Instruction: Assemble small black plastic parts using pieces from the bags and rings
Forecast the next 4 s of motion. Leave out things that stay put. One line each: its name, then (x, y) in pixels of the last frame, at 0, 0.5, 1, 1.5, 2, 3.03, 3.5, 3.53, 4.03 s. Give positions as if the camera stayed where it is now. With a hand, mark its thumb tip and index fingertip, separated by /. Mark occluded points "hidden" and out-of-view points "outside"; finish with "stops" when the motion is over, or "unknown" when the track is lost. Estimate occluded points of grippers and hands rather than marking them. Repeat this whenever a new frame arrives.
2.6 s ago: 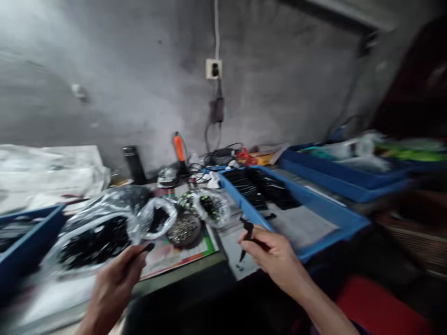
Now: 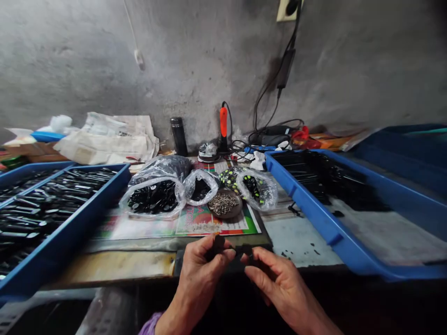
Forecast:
black plastic leg with round end: (218, 246) (219, 254) (220, 254) (220, 254) (220, 257) (234, 275) (234, 273) (234, 273) (235, 280)
black plastic leg with round end: (248, 260) (239, 269) (238, 271) (235, 276) (235, 281) stops
left hand: (232, 250)/(231, 255) (236, 261)/(233, 259) (237, 262)/(233, 260) (234, 264)/(230, 262) (236, 266)/(230, 266) (236, 279)/(237, 287) (239, 275)/(236, 288) (238, 275)/(237, 289) (236, 283)/(237, 297)
right hand: (244, 265)/(242, 269) (236, 279)/(243, 292) (235, 280)/(241, 295) (231, 283)/(232, 296) (228, 285)/(236, 303) (233, 288)/(226, 274) (232, 289)/(223, 268) (232, 289)/(223, 268) (233, 273)/(235, 281)

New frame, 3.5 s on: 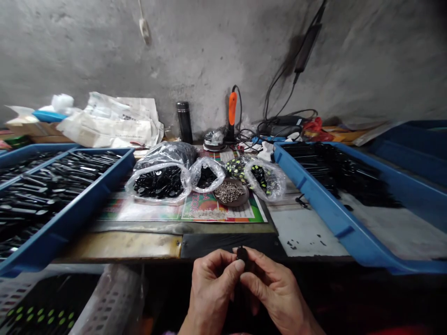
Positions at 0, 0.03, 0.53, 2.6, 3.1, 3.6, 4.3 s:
black plastic leg with round end: (242, 258) (242, 258) (242, 264) hidden hidden (195, 250) (217, 253)
black plastic hinge head with stem: hidden hidden hidden hidden (177, 176) (210, 210) (230, 235)
right hand: (240, 272)/(229, 253) (240, 272)/(230, 252) (242, 257)/(242, 265) (171, 185)/(172, 185) (174, 174)/(174, 175) (212, 202)/(213, 204) (232, 229)/(229, 230)

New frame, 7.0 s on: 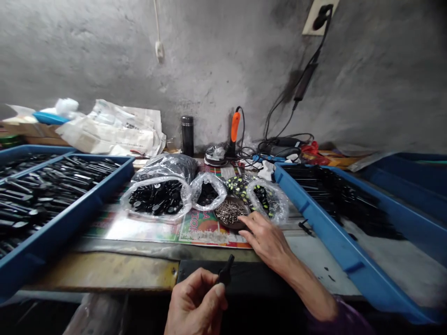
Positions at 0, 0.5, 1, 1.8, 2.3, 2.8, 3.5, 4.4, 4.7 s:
black plastic leg with round end: (221, 281) (219, 275) (221, 278) (221, 284) (225, 282) (226, 286) (235, 296) (228, 292) (235, 298)
black plastic hinge head with stem: (226, 270) (223, 266) (225, 268) (225, 271) (229, 269) (230, 271) (236, 288) (234, 276) (236, 290)
small metal screw: hidden hidden (233, 268) (225, 283) hidden hidden hidden hidden hidden
left hand: (229, 280)/(221, 295) (225, 273)/(217, 288) (227, 276)/(219, 289) (232, 286)/(224, 294) (232, 285)/(227, 298) (234, 288)/(227, 302) (241, 294)/(231, 305) (238, 291)/(228, 305) (240, 298)/(231, 309)
right hand: (244, 229)/(237, 219) (240, 226)/(236, 229) (237, 267)/(238, 274) (227, 278)/(232, 286) (223, 271)/(226, 280) (224, 275)/(227, 284) (236, 265)/(236, 284) (226, 280)/(229, 281) (236, 269)/(232, 287)

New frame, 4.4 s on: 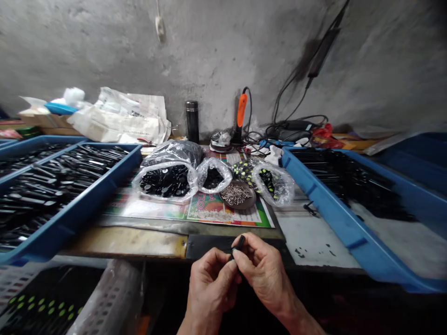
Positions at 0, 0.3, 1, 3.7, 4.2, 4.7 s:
black plastic leg with round end: (233, 259) (239, 264) (234, 260) hidden hidden (243, 253)
black plastic hinge head with stem: (238, 247) (240, 257) (239, 249) hidden hidden (246, 246)
small black and green cap: hidden hidden hidden hidden (280, 199) (274, 219)
right hand: (231, 250)/(234, 252) (240, 239)/(236, 256) (231, 253)/(232, 252) (271, 192)/(267, 194) (280, 200)/(278, 200) (276, 219)/(274, 224)

